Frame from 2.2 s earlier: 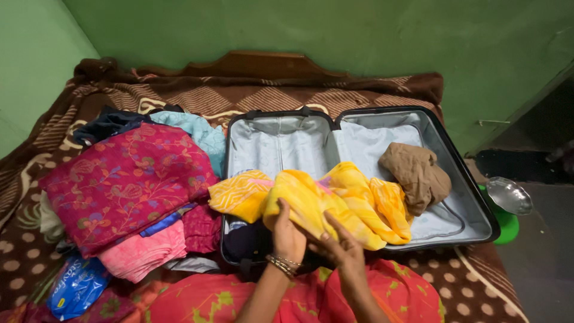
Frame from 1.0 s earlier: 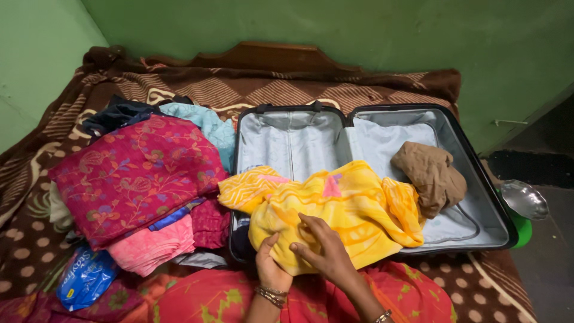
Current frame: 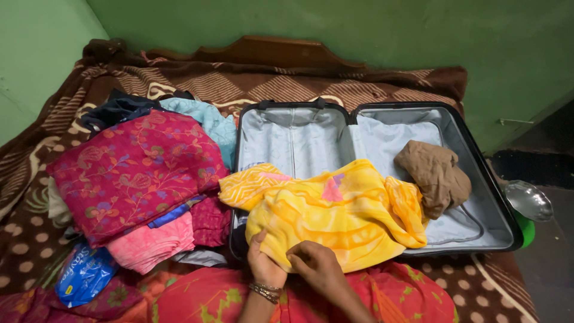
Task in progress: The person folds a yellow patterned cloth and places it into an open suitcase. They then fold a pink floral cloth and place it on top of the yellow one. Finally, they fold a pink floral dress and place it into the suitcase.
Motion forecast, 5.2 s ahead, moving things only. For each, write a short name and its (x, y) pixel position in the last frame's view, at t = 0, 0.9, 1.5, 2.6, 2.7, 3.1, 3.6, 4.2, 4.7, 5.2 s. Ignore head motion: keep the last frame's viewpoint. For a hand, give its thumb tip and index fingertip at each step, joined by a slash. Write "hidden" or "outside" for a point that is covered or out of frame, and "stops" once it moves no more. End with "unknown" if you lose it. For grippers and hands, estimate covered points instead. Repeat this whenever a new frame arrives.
yellow floral patterned cloth: (326, 214) (322, 211) (320, 224) (335, 196) (332, 185) (333, 163) (335, 129) (307, 168) (300, 186) (298, 193)
left hand: (262, 233)/(270, 220) (273, 195)/(282, 180) (265, 200)/(272, 184) (269, 180)/(276, 173) (263, 165)/(269, 158) (250, 71)/(262, 68) outside (268, 54)/(265, 60) (260, 108)/(247, 99) (268, 143)/(248, 124)
right hand: (291, 258)/(293, 255) (323, 165)/(315, 166) (309, 195)/(301, 184) (364, 149)/(361, 136) (364, 145)/(363, 130) (397, 76)/(393, 57) outside (359, 47)/(358, 41) (342, 113)/(349, 92) (317, 143)/(329, 123)

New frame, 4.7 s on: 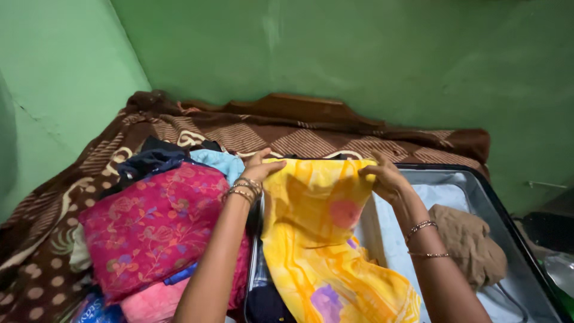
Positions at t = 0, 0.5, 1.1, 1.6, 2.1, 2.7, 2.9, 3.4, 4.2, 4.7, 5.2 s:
yellow floral patterned cloth: (318, 244) (316, 250) (324, 255) (327, 262) (318, 260) (323, 260) (324, 263) (324, 266) (330, 170) (333, 109) (333, 209)
left hand: (283, 163)/(270, 152) (287, 196)/(269, 176) (286, 193)/(266, 167) (275, 237)/(268, 218) (279, 299)/(283, 276) (264, 287)/(273, 263) (261, 279)/(273, 253) (257, 264)/(263, 247) (290, 105)/(288, 80) (290, 84)/(291, 50) (285, 223)/(286, 203)
right hand: (363, 172)/(370, 151) (337, 200)/(349, 179) (346, 205)/(351, 167) (359, 246)/(349, 228) (362, 303)/(353, 285) (370, 307)/(360, 278) (370, 290)/(371, 267) (375, 266)/(385, 258) (401, 107)/(400, 75) (416, 71)/(421, 29) (396, 207)/(389, 177)

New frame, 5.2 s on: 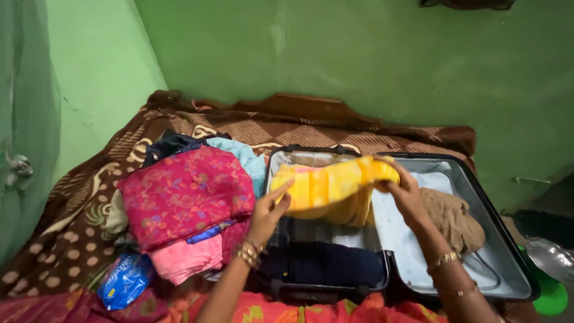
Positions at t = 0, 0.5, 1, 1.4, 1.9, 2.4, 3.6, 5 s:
yellow floral patterned cloth: (330, 187) (326, 230) (326, 238) (326, 239) (327, 238) (327, 238) (330, 253) (329, 260)
left hand: (290, 197)/(291, 183) (294, 271)/(289, 253) (296, 294)/(284, 273) (299, 283)/(283, 285) (307, 292)/(283, 312) (297, 289)/(288, 286) (281, 322)/(287, 292) outside
right hand: (383, 185)/(377, 160) (390, 271)/(376, 249) (393, 270)/(383, 259) (388, 277)/(388, 271) (385, 279)/(385, 286) (379, 285)/(374, 286) (399, 291)/(390, 282) outside/(384, 316)

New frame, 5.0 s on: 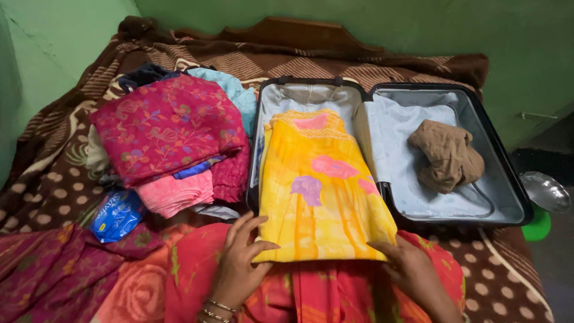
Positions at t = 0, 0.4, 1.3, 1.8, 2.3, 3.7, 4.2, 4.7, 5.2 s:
yellow floral patterned cloth: (320, 190) (323, 197) (322, 236) (321, 237) (319, 254) (316, 237) (315, 201) stops
right hand: (384, 266)/(372, 241) (397, 271)/(394, 254) (400, 300)/(393, 289) (396, 319)/(388, 310) outside (384, 254)/(370, 248) (375, 175)/(359, 174) (368, 191)/(368, 182) (367, 175)/(376, 155)

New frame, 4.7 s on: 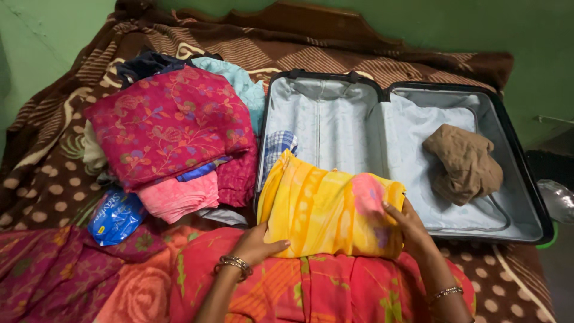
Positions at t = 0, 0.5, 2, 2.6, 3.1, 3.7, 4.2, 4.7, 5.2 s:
yellow floral patterned cloth: (330, 208) (330, 208) (330, 216) (329, 223) (331, 225) (330, 223) (328, 217) (336, 177) (335, 108)
left hand: (288, 242)/(282, 227) (276, 228)/(271, 222) (272, 234)/(276, 226) (273, 236)/(253, 222) (283, 227)/(268, 216) (285, 227)/(265, 199) (279, 210)/(264, 190) (290, 160)/(274, 142) (300, 106)/(281, 81)
right hand: (387, 203)/(385, 192) (386, 185)/(396, 163) (368, 257)/(343, 228) (359, 270)/(339, 245) (363, 277)/(340, 247) (320, 269)/(321, 233) (323, 259)/(322, 223) (388, 188)/(384, 164) (390, 111)/(385, 82)

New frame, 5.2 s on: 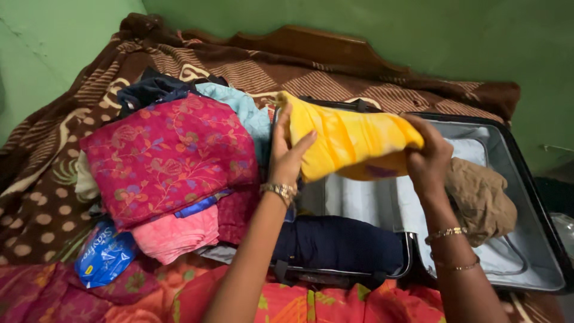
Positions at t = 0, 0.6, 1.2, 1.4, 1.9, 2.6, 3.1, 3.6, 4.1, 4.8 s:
yellow floral patterned cloth: (350, 142) (332, 192) (337, 213) (339, 230) (344, 230) (343, 233) (353, 235) (371, 191) (352, 238) (339, 243)
left hand: (313, 138)/(293, 111) (299, 209)/(300, 192) (310, 221)/(298, 195) (312, 247)/(293, 215) (309, 256)/(287, 226) (285, 243)/(309, 214) (282, 221)/(297, 213) (302, 157)/(322, 141) (305, 254)/(308, 238) (313, 265)/(289, 265)
right hand: (409, 148)/(404, 119) (370, 229)/(360, 209) (392, 234)/(383, 208) (391, 261)/(376, 234) (316, 299)/(310, 256) (337, 288)/(325, 262) (395, 280)/(388, 255) (435, 195)/(437, 176) (426, 267)/(421, 244) (403, 266)/(398, 259)

